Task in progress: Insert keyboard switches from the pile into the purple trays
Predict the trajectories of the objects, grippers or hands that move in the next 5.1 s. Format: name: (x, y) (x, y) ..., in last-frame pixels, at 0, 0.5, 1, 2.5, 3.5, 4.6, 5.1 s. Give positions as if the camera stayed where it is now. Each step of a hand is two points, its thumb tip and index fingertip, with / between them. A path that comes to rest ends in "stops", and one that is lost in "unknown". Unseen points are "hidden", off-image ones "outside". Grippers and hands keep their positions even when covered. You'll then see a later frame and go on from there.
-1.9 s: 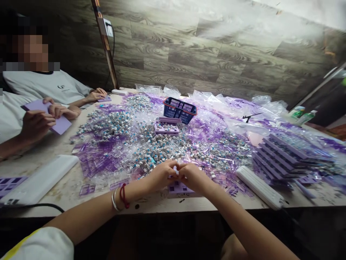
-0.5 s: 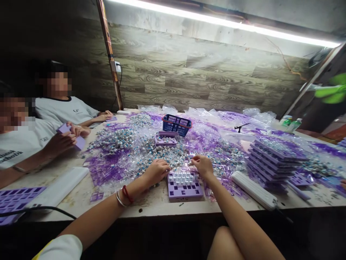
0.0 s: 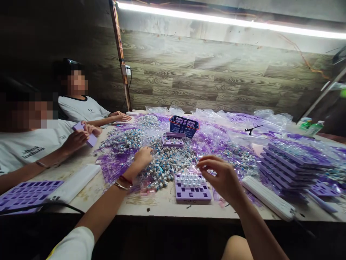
small keyboard switch: (197, 166) (184, 182) (179, 185) (191, 187) (193, 187) hidden hidden
small keyboard switch: hidden (155, 154) (173, 159) (184, 181) (184, 183) (184, 181) (186, 182)
left hand: (151, 154)/(155, 152) (154, 155)/(157, 155) (171, 161)/(174, 161) (184, 184)/(186, 183) (184, 186)/(186, 184) (184, 184)/(185, 184) (187, 189)/(187, 184)
right hand: (202, 168)/(196, 168) (191, 189)/(183, 185) (186, 192)/(178, 191) (196, 189)/(190, 190) (194, 184)/(192, 188) (201, 200)/(193, 176) (191, 188)/(188, 187)

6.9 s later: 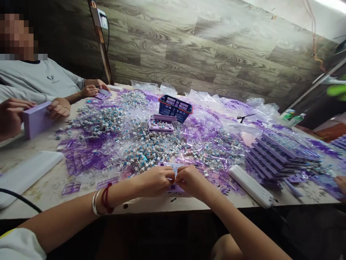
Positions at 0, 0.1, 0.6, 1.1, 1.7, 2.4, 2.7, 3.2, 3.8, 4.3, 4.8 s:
small keyboard switch: hidden hidden hidden hidden hidden (148, 144) (148, 146) (158, 144) (187, 177) (183, 178) (181, 178)
small keyboard switch: hidden hidden hidden hidden hidden hidden (187, 155) (189, 152) (209, 167) (206, 171) (198, 172)
left hand: (171, 184)/(173, 188) (172, 184)/(173, 188) (169, 181)/(173, 184) (143, 141)/(150, 137) (139, 141)/(141, 141) (147, 146)/(148, 146) (144, 150)/(149, 150) (159, 148)/(161, 145) (187, 180)/(189, 178) (181, 182)/(183, 183) (182, 181)/(178, 180)
right hand: (181, 181)/(178, 188) (180, 181)/(177, 187) (186, 164)/(181, 164) (190, 160)/(183, 160) (191, 160)/(184, 156) (190, 158)/(187, 157) (189, 158)/(185, 156) (191, 156)/(189, 154) (208, 167)/(210, 167) (206, 171)/(208, 172) (197, 173)/(198, 173)

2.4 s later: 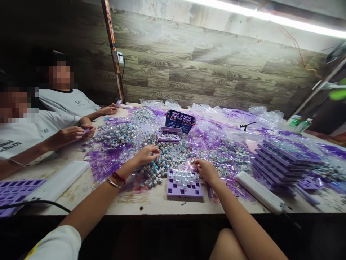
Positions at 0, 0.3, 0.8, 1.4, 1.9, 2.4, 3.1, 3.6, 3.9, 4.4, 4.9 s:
small keyboard switch: (159, 153) (159, 155) (168, 152) (195, 181) (191, 182) (190, 184) hidden hidden hidden hidden hidden
small keyboard switch: hidden (194, 163) (196, 159) (215, 172) (213, 176) (205, 177) (198, 180) (196, 177) (197, 175) (201, 176) (200, 176)
left hand: (158, 155)/(159, 155) (155, 158)/(160, 158) (169, 155)/(170, 153) (195, 184)/(197, 183) (190, 186)/(192, 187) (191, 186)/(188, 185) (193, 185)/(194, 188) (196, 183)/(192, 184) (193, 181)/(189, 183) (192, 182)/(188, 183) (191, 184)/(187, 183)
right hand: (197, 166)/(194, 165) (197, 165)/(193, 164) (198, 163)/(196, 162) (214, 171)/(216, 172) (213, 176)/(215, 176) (205, 178)/(206, 178) (199, 181)/(198, 180) (198, 179)/(197, 179) (198, 177)/(198, 176) (201, 178)/(200, 178) (201, 178)/(200, 178)

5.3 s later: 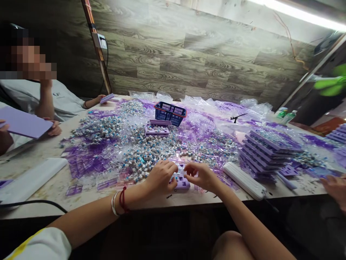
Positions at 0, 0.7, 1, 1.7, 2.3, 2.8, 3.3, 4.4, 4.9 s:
small keyboard switch: (184, 172) (178, 174) (178, 175) (178, 176) (177, 176) hidden hidden hidden hidden
small keyboard switch: hidden hidden hidden hidden hidden hidden (192, 157) (181, 177) (181, 176)
small keyboard switch: hidden hidden hidden hidden hidden hidden (156, 144) (169, 159) (177, 168)
left hand: (173, 178)/(175, 174) (176, 179)/(174, 177) (176, 180)/(175, 177) (177, 180)/(175, 181) (176, 180)/(171, 184) (168, 164)/(169, 166) (155, 152)/(160, 148) (166, 159)/(171, 158) (172, 171)/(180, 169)
right hand: (186, 175)/(185, 174) (181, 179)/(176, 177) (181, 179)/(177, 178) (182, 178)/(182, 184) (181, 178)/(180, 182) (193, 157)/(189, 156) (194, 158)/(191, 157) (183, 179)/(178, 179) (184, 178)/(179, 179)

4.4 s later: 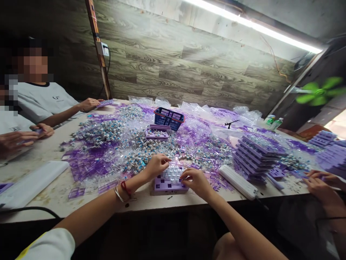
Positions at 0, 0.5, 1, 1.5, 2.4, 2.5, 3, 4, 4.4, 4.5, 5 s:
small keyboard switch: (170, 162) (177, 170) (176, 171) (177, 172) (177, 172) (177, 171) (178, 174) (179, 176) stops
left hand: (167, 162)/(172, 161) (173, 173)/(180, 171) (175, 174)/(180, 173) (175, 174)/(181, 172) (180, 175)/(181, 173) (180, 175)/(182, 172) (179, 176)/(181, 175) (181, 181)/(182, 180) (181, 181)/(182, 181) (181, 180)/(181, 180) (184, 180)/(183, 183)
right hand: (183, 181)/(179, 181) (184, 180)/(179, 181) (184, 179)/(179, 179) (185, 179)/(179, 173) (181, 175)/(179, 174) (180, 175)/(179, 174) (184, 177)/(181, 176) (184, 181)/(182, 181) (182, 180)/(182, 183) stops

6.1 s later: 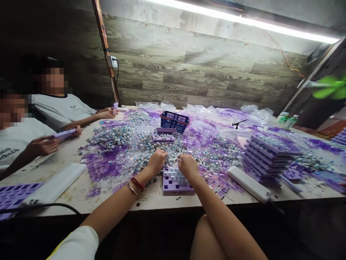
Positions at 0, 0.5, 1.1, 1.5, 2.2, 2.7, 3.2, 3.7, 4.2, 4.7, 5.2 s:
small keyboard switch: hidden hidden hidden hidden (168, 157) (171, 160) (163, 180) (167, 185) stops
small keyboard switch: hidden hidden hidden hidden (171, 157) (183, 156) (189, 159) (185, 163) (175, 171) (167, 179) (167, 180)
left hand: (165, 156)/(169, 158) (168, 161)/(170, 162) (167, 163)/(170, 164) (167, 163)/(169, 163) (170, 159)/(169, 158) (170, 163)/(172, 162) (164, 182)/(166, 178) (168, 187)/(171, 183) (166, 187)/(167, 186) (165, 187)/(167, 187) (165, 189)/(169, 185)
right hand: (180, 160)/(178, 159) (173, 156)/(171, 156) (174, 157)/(172, 157) (172, 157)/(168, 155) (172, 158)/(169, 155) (186, 161)/(181, 156) (191, 164)/(187, 160) (189, 167)/(182, 163) (179, 175)/(171, 172) (174, 183)/(164, 182) (173, 184)/(164, 183)

